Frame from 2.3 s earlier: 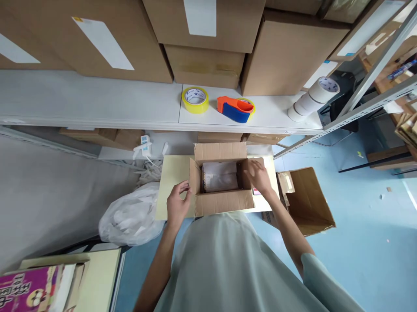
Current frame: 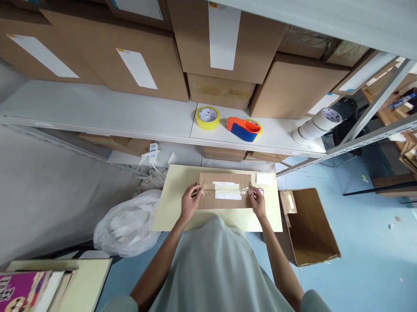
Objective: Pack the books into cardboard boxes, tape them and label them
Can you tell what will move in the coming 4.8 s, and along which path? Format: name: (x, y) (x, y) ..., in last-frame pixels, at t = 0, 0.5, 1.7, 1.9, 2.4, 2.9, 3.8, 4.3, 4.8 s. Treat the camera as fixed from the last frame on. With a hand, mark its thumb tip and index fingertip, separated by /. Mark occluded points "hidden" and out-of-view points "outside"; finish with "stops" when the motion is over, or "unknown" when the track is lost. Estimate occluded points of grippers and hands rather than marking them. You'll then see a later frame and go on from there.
small cardboard box: (225, 191) (222, 193) (221, 195) (220, 194) (221, 194) (212, 198) (190, 192) stops
orange and blue tape dispenser: (244, 129) (244, 129) (244, 129) (244, 129) (244, 129) (239, 134) (204, 203) (192, 214) (200, 216)
left hand: (202, 189)/(201, 187) (199, 189)/(197, 188) (192, 191)/(196, 188) (191, 190)/(196, 187) (200, 172)/(202, 169) (182, 174)/(193, 169) (169, 202)/(174, 200) (166, 205)/(175, 208) (171, 203)/(182, 207)
right hand: (250, 191)/(248, 187) (248, 191)/(246, 188) (246, 191)/(245, 193) (246, 189)/(245, 193) (243, 141)/(250, 133) (235, 143)/(243, 135) (201, 218)/(204, 205) (186, 221)/(199, 213) (192, 217)/(209, 217)

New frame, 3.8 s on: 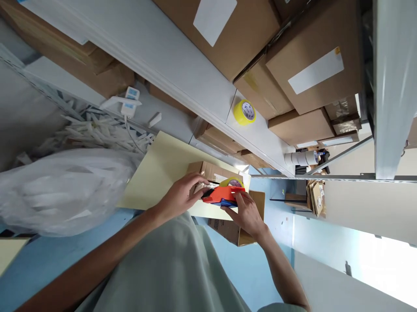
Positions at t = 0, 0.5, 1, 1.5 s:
orange and blue tape dispenser: (224, 193) (207, 200) (226, 205) (230, 190)
left hand: (207, 187)/(208, 186) (192, 188)/(191, 191) (195, 186)/(195, 191) (194, 175)/(190, 167)
right hand: (222, 207)/(227, 196) (205, 207)/(215, 201) (224, 206)/(237, 208) (225, 190)/(241, 196)

